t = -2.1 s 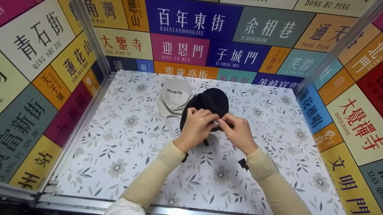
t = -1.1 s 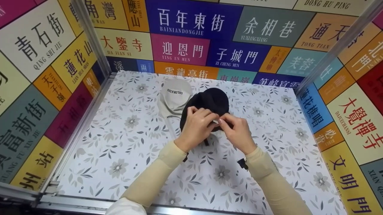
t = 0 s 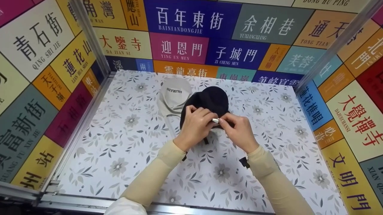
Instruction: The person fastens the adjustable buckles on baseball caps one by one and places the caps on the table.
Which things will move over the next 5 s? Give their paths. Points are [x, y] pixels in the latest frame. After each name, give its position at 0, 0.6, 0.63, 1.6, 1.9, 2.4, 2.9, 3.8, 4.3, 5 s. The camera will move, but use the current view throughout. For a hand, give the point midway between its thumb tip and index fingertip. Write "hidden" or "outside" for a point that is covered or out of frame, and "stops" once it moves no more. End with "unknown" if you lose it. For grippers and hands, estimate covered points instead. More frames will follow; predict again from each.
right hand: [223, 119] [223, 118] [223, 118] [225, 118] [225, 118] [223, 118] [225, 120] [222, 118] [222, 118] [220, 92]

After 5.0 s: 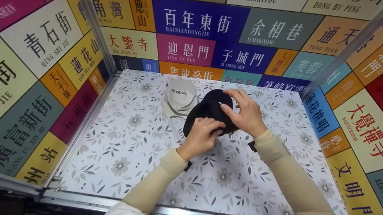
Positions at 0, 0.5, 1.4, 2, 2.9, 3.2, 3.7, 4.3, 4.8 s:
black baseball cap with white R: [208, 114] [194, 126] [212, 123] [249, 85] [258, 95] [251, 98] [253, 99] [249, 105] [248, 104]
left hand: [225, 126] [229, 135] [230, 132] [228, 129] [217, 122] [214, 121] [212, 121] [201, 122] [202, 123]
right hand: [226, 96] [208, 108] [225, 104] [261, 72] [273, 88] [264, 100] [260, 109] [259, 112] [261, 107]

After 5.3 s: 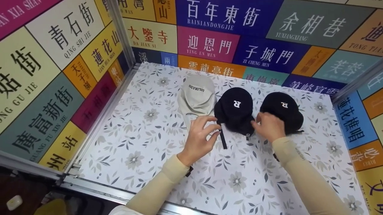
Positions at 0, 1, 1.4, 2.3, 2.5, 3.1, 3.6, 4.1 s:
dark navy baseball cap with white R: [235, 110] [238, 110] [236, 109] [220, 96] [218, 110] [221, 138] [227, 135] [237, 132]
left hand: [223, 127] [223, 128] [226, 127] [219, 126] [221, 125] [234, 127] [243, 136] [245, 137]
right hand: [258, 119] [252, 134] [253, 119] [255, 84] [255, 84] [249, 105] [247, 112] [248, 117]

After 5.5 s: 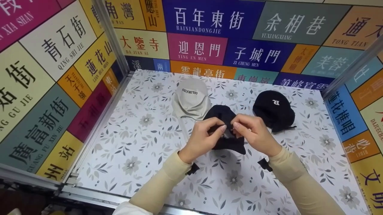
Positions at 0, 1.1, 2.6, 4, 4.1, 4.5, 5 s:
left hand: [229, 125] [229, 126] [233, 131] stops
right hand: [237, 124] [235, 127] [235, 132] [235, 135] [235, 136] [236, 135] [234, 131]

